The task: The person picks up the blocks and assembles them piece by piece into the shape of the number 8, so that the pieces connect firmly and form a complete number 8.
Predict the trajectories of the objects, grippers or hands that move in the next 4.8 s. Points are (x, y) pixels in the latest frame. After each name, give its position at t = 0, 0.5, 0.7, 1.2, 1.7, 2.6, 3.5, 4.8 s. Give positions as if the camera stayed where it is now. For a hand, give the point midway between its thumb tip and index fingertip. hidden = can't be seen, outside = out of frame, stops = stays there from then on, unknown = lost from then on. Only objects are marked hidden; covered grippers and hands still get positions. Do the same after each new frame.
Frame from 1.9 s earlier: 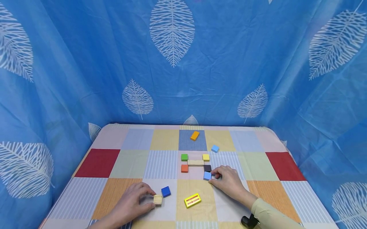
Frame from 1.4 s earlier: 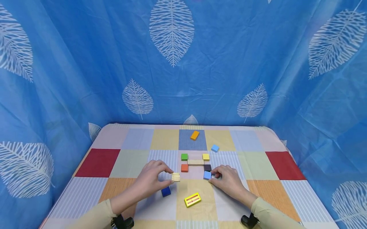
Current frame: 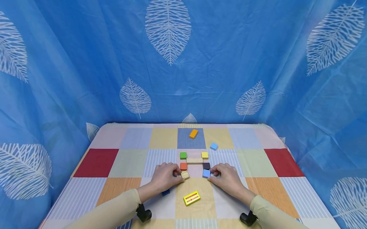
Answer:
yellow block with red stripes: (192, 198) (192, 198) (192, 198) (192, 198) (192, 198) (192, 198) (192, 198) (196, 186)
right hand: (211, 177) (210, 176) (210, 177) (211, 177) (210, 177) (207, 181) (198, 197) (203, 187)

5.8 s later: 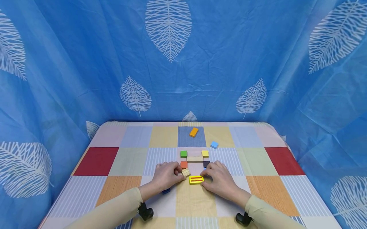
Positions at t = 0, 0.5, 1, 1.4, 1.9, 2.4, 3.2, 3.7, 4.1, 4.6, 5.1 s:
left hand: (184, 177) (184, 177) (184, 177) (184, 177) (184, 177) (184, 177) (185, 177) (184, 176) (179, 168) (172, 158) (171, 157)
right hand: (202, 181) (202, 180) (202, 180) (203, 180) (202, 180) (203, 181) (203, 180) (204, 177) (209, 171) (213, 166) (215, 162)

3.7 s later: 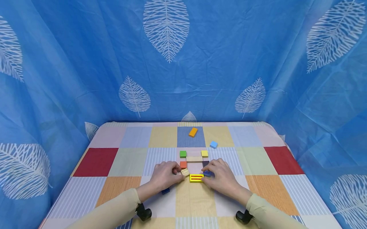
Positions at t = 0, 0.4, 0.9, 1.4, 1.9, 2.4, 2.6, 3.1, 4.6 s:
left hand: (183, 176) (178, 168) (171, 158) (171, 157) (176, 154) (180, 153) stops
right hand: (204, 177) (208, 171) (212, 166) (214, 162) (216, 156) (219, 150) (219, 149) stops

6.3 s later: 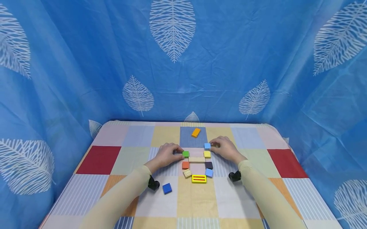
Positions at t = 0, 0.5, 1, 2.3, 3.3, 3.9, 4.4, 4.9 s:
left hand: (185, 155) (185, 155) (185, 155) (185, 155) (185, 155) (184, 154) (179, 148) (171, 152)

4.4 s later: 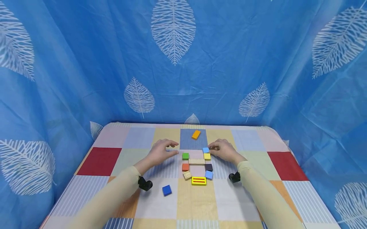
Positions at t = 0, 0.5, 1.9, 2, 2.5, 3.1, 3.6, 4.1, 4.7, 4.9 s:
dark blue square block: (167, 190) (167, 190) (167, 190) (167, 190) (167, 190) (165, 182) (166, 155) (171, 147) (179, 145) (182, 145)
left hand: (179, 149) (172, 153) (165, 194) (165, 194) (165, 194) (164, 184) (164, 157) (170, 148) (178, 144) (181, 146)

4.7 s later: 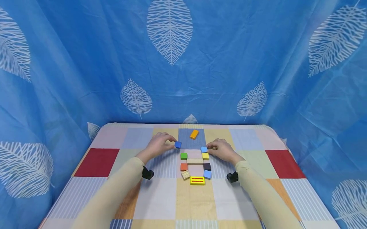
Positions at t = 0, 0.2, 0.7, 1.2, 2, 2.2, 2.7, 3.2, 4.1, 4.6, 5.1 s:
dark blue square block: (178, 145) (181, 146) (184, 147) stops
left hand: (176, 145) (180, 146) (183, 148) (183, 149) stops

